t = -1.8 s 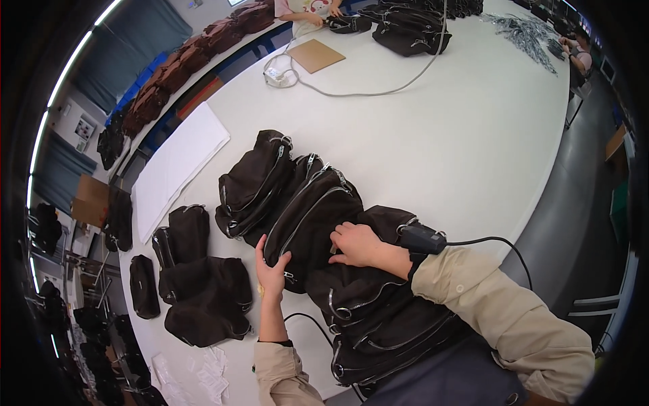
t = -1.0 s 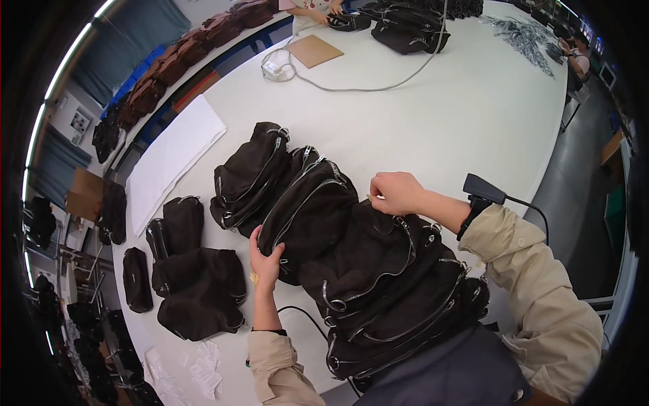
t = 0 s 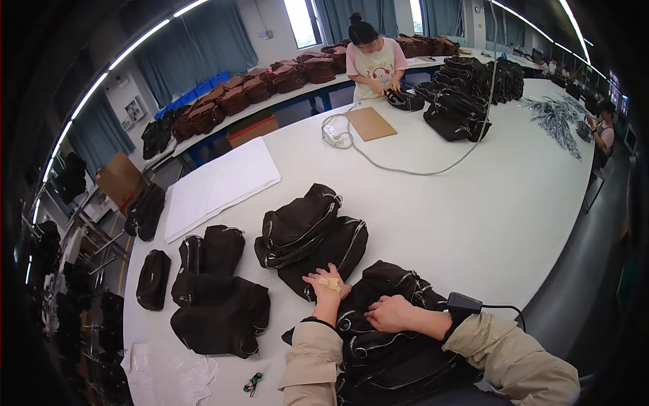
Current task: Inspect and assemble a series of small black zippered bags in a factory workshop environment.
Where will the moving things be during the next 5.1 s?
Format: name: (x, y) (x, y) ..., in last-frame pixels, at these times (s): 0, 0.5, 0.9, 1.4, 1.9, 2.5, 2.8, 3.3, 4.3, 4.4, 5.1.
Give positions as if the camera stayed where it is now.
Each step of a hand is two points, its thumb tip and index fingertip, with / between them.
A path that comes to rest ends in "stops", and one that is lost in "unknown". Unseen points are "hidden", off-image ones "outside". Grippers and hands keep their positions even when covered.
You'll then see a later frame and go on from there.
black zippered bag: (331, 256) (315, 257) (323, 286) (322, 292) (319, 296) (332, 297) (369, 279) (340, 315) (335, 321) stops
small piece of beige tape: hidden hidden (344, 297) (339, 301) (339, 308) (338, 336) (294, 341) hidden hidden hidden hidden
left hand: (342, 285)/(327, 262) (293, 262)/(288, 253) (290, 296)/(293, 288) (294, 299)/(298, 291) (290, 306)/(293, 296) (314, 311)/(308, 297) (333, 329)/(328, 307) (308, 347)/(316, 324) (308, 351)/(321, 327) stops
right hand: (369, 320)/(371, 317) (363, 319)/(362, 315) (344, 312)/(353, 298) (346, 312)/(344, 296) (347, 308)/(345, 305) (342, 329)/(350, 324) (310, 328)/(307, 312) (366, 332)/(365, 328) (354, 336)/(357, 335) (354, 335)/(357, 334) (354, 330)/(355, 326)

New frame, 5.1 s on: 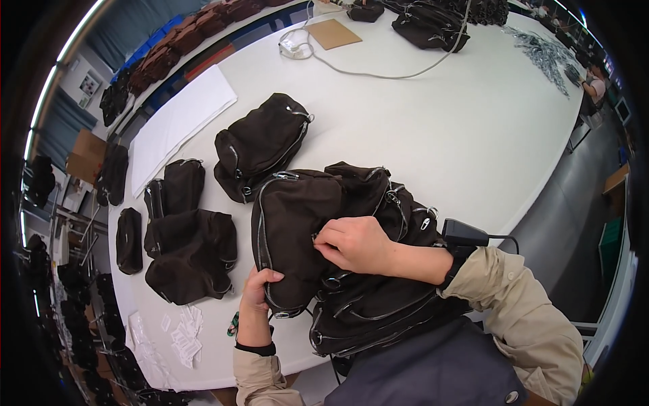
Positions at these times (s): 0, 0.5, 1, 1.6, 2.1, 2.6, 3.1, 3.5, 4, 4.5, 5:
black zippered bag: (296, 239) (227, 289) (264, 279) (259, 265) (272, 254) (278, 246) (276, 245) (278, 253) (290, 238) (339, 183) (317, 170)
green-handled awl: (234, 323) (234, 323) (229, 320) (329, 223) (330, 246) (318, 249) (358, 240) (393, 232) (436, 220) (455, 222) hidden
left hand: (274, 278)/(288, 250) (314, 278)/(312, 259) (232, 325)/(230, 324) (317, 273)/(308, 245) (307, 266)/(305, 254) (293, 262)/(291, 261) (296, 262)/(294, 261) (321, 275)/(313, 249) (256, 243)/(251, 236) (324, 244)/(335, 227) (285, 188)/(288, 166)
right hand: (323, 247)/(323, 243) (312, 271)/(290, 251) (305, 227)/(295, 228) (332, 198)/(313, 199) (344, 246)/(338, 242) (331, 247)/(327, 243) (335, 247)/(316, 246) (316, 298)/(283, 295) (409, 229)/(402, 228) (427, 216)/(417, 221) (394, 252)/(392, 242)

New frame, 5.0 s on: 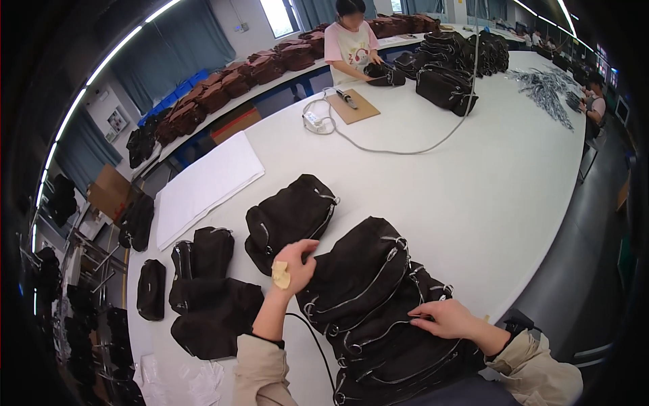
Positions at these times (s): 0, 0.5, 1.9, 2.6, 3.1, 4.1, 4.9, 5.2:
black zippered bag: (292, 213) (293, 212) (334, 349) (377, 318) (323, 354) (305, 355) stops
black zippered bag: (266, 256) (302, 220) (286, 330) (326, 319) (359, 326) (361, 337) stops
green-handled awl: hidden hidden hidden (426, 299) (378, 327) (451, 276) hidden hidden
small piece of beige tape: hidden hidden (353, 358) (289, 400) hidden hidden hidden hidden
left hand: (320, 265)/(322, 245) (282, 239)/(277, 230) (298, 344)/(301, 333) (344, 356)/(325, 333) (308, 337)/(324, 328) (317, 340)/(331, 333) (311, 344)/(322, 337) (312, 344)/(322, 337)
right hand: (416, 322)/(415, 313) (422, 315)/(421, 307) (377, 361)/(357, 356) (341, 398)/(308, 392) (387, 345)/(381, 342) (391, 325)/(385, 322) (381, 325)/(368, 322) (377, 331)/(373, 329)

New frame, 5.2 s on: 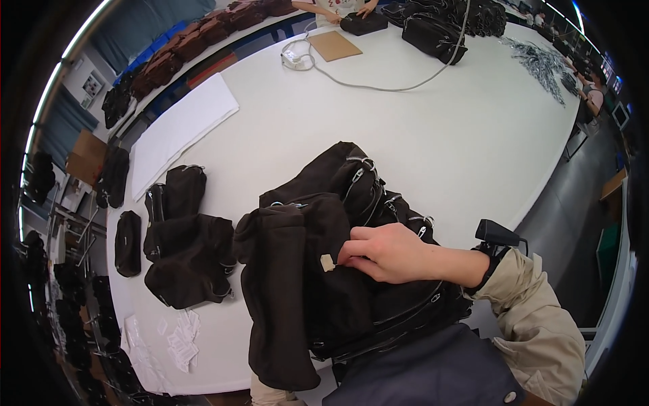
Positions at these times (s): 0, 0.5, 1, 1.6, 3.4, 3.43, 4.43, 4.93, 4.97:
black zippered bag: (276, 294) (280, 296) (304, 283) (305, 215) hidden hidden hidden hidden hidden
black zippered bag: (333, 269) (336, 274) (317, 237) (275, 155) hidden hidden hidden hidden hidden
small piece of beige tape: (328, 262) (325, 261) (353, 245) hidden hidden hidden hidden hidden hidden
left hand: (281, 282)/(292, 275) (278, 283)/(288, 277) (261, 282)/(271, 273) (265, 219)/(248, 200) (216, 361)/(213, 359) (223, 358)/(218, 355) outside outside outside
right hand: (351, 263)/(346, 261) (345, 261)/(325, 255) (386, 248)/(359, 237) (404, 312)/(371, 306) (394, 397)/(388, 385) (391, 401)/(386, 390) outside outside outside

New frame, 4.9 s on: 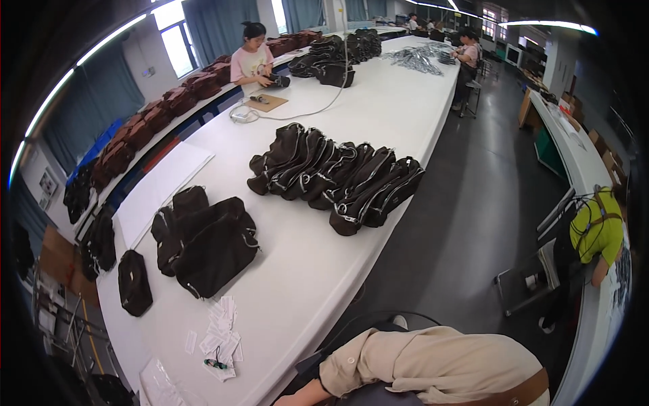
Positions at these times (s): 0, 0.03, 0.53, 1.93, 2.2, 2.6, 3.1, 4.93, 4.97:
black zippered bag: hidden hidden hidden (321, 161) (321, 161) (321, 161) (324, 167) (339, 164) (339, 164)
black zippered bag: hidden hidden hidden (304, 159) (304, 159) (304, 159) (309, 170) (328, 177) (328, 177)
black zippered bag: hidden hidden hidden (302, 137) (302, 137) (296, 146) (295, 176) (326, 195) (326, 195)
black zippered bag: hidden hidden hidden (292, 130) (292, 130) (286, 132) (280, 170) (306, 183) (308, 180)
row of black zippered bags: (345, 183) (345, 183) (345, 183) (367, 177) (363, 178) (360, 173) (356, 162) (356, 142) (356, 142)
left hand: (338, 400)/(336, 394) (336, 400)/(334, 394) (346, 327)/(340, 320) (350, 201)/(349, 199) (355, 199)/(352, 199) (289, 172)/(278, 151) (297, 193)/(284, 193) (340, 233)/(325, 221) (344, 232)/(331, 217)
right hand: outside outside (398, 233)/(395, 238) (404, 207)/(396, 200) (392, 200)/(382, 203) (393, 185)/(387, 190) (377, 143)/(371, 145) (346, 223)/(342, 218) (346, 221)/(340, 216)

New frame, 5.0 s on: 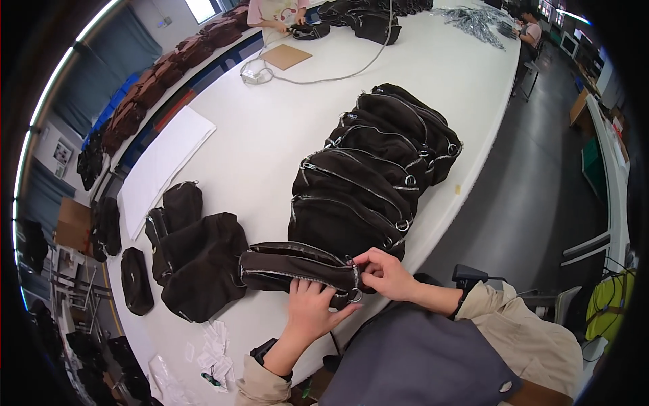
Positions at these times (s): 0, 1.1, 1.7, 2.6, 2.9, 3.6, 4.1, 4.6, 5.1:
black zippered bag: (343, 225) (343, 225) (341, 215) (336, 240) (340, 235) (358, 227) (351, 238) (353, 248) (353, 248)
black zippered bag: (299, 269) (328, 252) (376, 241) stops
left hand: (353, 298)/(338, 278) (344, 244)/(343, 263) (383, 250)/(379, 223) (383, 258)/(371, 264) (384, 239)/(381, 249) (389, 236)/(387, 238) (404, 217)/(384, 230) (391, 247)/(386, 241) (383, 223)/(377, 204)
right hand: (361, 276)/(355, 266) (350, 289)/(353, 283) (405, 250)/(406, 249) (380, 265)/(384, 274) (386, 252)/(391, 254) (398, 225)/(404, 232) (391, 264)/(400, 260) (411, 236)/(409, 239) (392, 239)/(395, 221)

